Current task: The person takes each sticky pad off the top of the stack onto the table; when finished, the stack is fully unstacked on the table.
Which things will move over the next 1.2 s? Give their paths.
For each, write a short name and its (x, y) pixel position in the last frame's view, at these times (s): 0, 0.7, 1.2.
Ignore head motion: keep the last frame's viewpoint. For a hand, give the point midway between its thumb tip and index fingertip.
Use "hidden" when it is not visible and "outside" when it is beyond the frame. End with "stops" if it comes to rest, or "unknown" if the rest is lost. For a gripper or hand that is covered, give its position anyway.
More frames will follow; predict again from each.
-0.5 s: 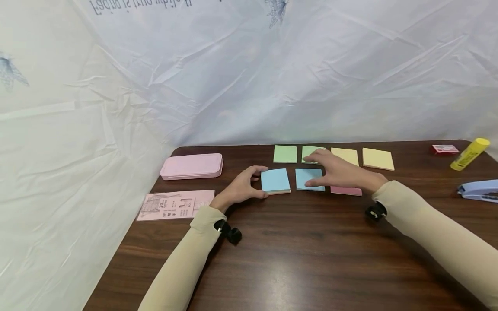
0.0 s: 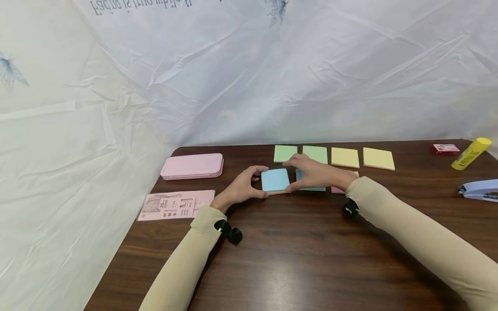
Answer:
blue sticky pad: (275, 180) (276, 178) (302, 171)
right hand: (286, 178) (287, 179) (314, 172)

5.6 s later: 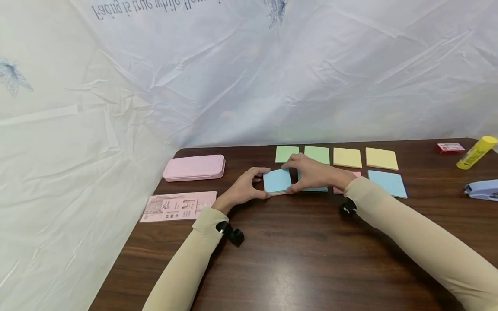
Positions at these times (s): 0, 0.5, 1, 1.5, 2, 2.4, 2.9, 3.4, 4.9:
blue sticky pad: (277, 180) (292, 176) (312, 188) (318, 206) stops
yellow sticky pad: hidden (277, 182) (277, 182) (277, 182) (277, 182) (277, 182) (277, 182) (277, 182) (294, 175)
right hand: (285, 180) (301, 177) (323, 189) (329, 207) (327, 211) (324, 206) (303, 183) (288, 182) (305, 174)

